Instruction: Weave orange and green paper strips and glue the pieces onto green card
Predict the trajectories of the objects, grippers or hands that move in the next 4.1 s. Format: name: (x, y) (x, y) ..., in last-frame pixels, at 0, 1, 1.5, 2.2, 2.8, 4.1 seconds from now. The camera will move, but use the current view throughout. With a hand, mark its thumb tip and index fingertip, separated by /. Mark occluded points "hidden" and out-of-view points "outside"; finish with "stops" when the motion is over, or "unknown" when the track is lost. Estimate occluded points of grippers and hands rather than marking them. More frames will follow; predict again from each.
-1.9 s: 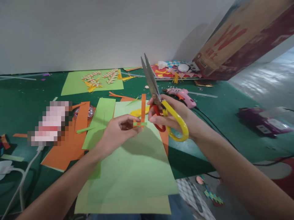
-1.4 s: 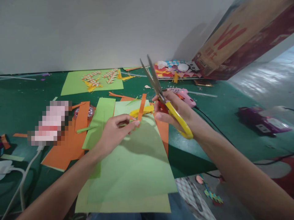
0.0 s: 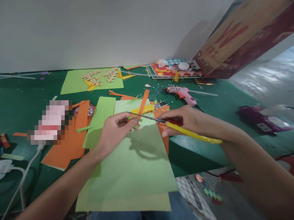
scissors with red and yellow handles: (166, 123) (166, 122) (182, 128) (177, 133) stops
orange and green woven piece: (136, 122) (135, 122) (128, 113) (116, 104) (104, 100) (108, 102)
bunch of orange and green paper offcuts: hidden hidden hidden (119, 123) (128, 120) (122, 132)
left hand: (141, 119)/(138, 124) (139, 118)/(136, 125) (127, 107)/(128, 113) (113, 102)/(111, 100) (103, 100)/(99, 98) (106, 101)/(105, 100)
right hand: (158, 133)/(160, 130) (159, 131)/(158, 124) (176, 142)/(170, 124) (160, 120)/(151, 113) (125, 117)/(128, 121) (123, 128)/(130, 121)

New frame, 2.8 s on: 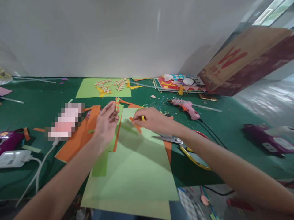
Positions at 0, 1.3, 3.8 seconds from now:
orange and green woven piece: (117, 106) (120, 108) (128, 128)
bunch of orange and green paper offcuts: (136, 125) (131, 135) (114, 128)
left hand: (115, 106)/(113, 103) (118, 107)/(117, 106) (116, 108)/(116, 110)
right hand: (133, 122)/(136, 126) (131, 132)/(138, 126) (140, 109)/(139, 111)

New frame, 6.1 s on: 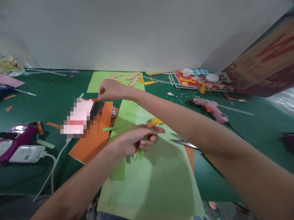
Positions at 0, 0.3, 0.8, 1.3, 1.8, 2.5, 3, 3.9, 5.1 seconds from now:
bunch of orange and green paper offcuts: (140, 150) (139, 161) (139, 160) (139, 160) (149, 148) (154, 136) (155, 135) (146, 128) (150, 127)
short orange paper strip: (96, 100) (101, 105) (112, 114) (123, 124) (169, 113) (186, 117) (186, 117) (195, 121) (169, 126)
short green paper strip: (108, 129) (108, 129) (106, 126) (109, 118) (158, 109) (177, 109) (177, 108) (155, 102) hidden
left hand: (162, 133)/(162, 137) (181, 158)/(181, 169) (180, 152)/(180, 163) (180, 149)/(179, 159) (172, 128)/(172, 137) (171, 114)/(157, 131) (172, 115)/(156, 130) (151, 105)/(145, 119) (160, 116)/(157, 121)
right hand: (101, 102)/(102, 104) (120, 126)/(121, 132) (112, 128)/(111, 128) (112, 123)/(118, 124) (144, 107)/(159, 109) (159, 108)/(174, 117) (161, 107)/(174, 117) (172, 113)/(183, 120) (153, 115)/(155, 118)

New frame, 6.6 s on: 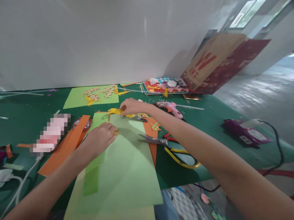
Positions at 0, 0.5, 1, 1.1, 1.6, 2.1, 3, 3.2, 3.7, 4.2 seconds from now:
yellow utility knife: (126, 114) (117, 115) stops
orange and green woven piece: (115, 132) (118, 135) (123, 138) (122, 139) (122, 142) (122, 140) (119, 140) (119, 140) (116, 139) hidden
orange and green woven piece: hidden (137, 114) (138, 116) (138, 116) (138, 116) (140, 119) (126, 145) (126, 145) (126, 145) (128, 145)
orange and green woven piece: (145, 116) (145, 116) hidden hidden hidden hidden hidden (146, 115) (128, 138) hidden
left hand: (115, 135)/(115, 133) (109, 135)/(113, 137) (125, 135)/(125, 132) (124, 135)/(124, 133) (123, 138)/(124, 137) (122, 136)/(123, 135) (120, 134)/(120, 135) (120, 133)/(120, 135) (119, 134)/(119, 134) (129, 145)/(130, 138)
right hand: (123, 115)/(121, 113) (120, 107)/(121, 106) (140, 117)/(139, 116) (140, 117)/(140, 116) (138, 118)/(136, 114) (141, 117)/(138, 117) unknown

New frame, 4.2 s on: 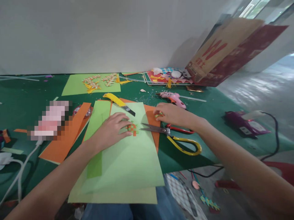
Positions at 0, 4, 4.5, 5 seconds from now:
orange and green woven piece: (132, 130) (135, 137) (137, 138) (135, 135)
orange and green woven piece: hidden (134, 124) (125, 118) (125, 118)
left hand: (131, 132)/(132, 126) (129, 126)/(131, 125) (135, 138)/(135, 135) (133, 138)/(138, 133)

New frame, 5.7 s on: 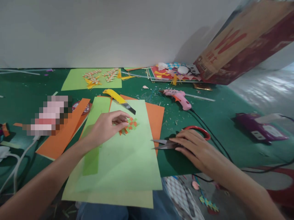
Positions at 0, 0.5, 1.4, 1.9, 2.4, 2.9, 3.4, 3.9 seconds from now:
scissors with red and yellow handles: (180, 145) (186, 147) stops
pink hot glue gun: (179, 98) (179, 98) (179, 98) (179, 98) (177, 97) (175, 97) (162, 109) (161, 110)
orange and green woven piece: (129, 126) (132, 128) (131, 127) (137, 126) stops
left hand: (130, 123)/(129, 120) (128, 126)/(132, 124) (122, 125)/(131, 122) (130, 132)/(134, 130) (132, 134)/(137, 131) stops
right hand: (178, 145)/(169, 142) (174, 128)/(168, 125) (135, 150)/(131, 135) (152, 124)/(147, 118) unknown

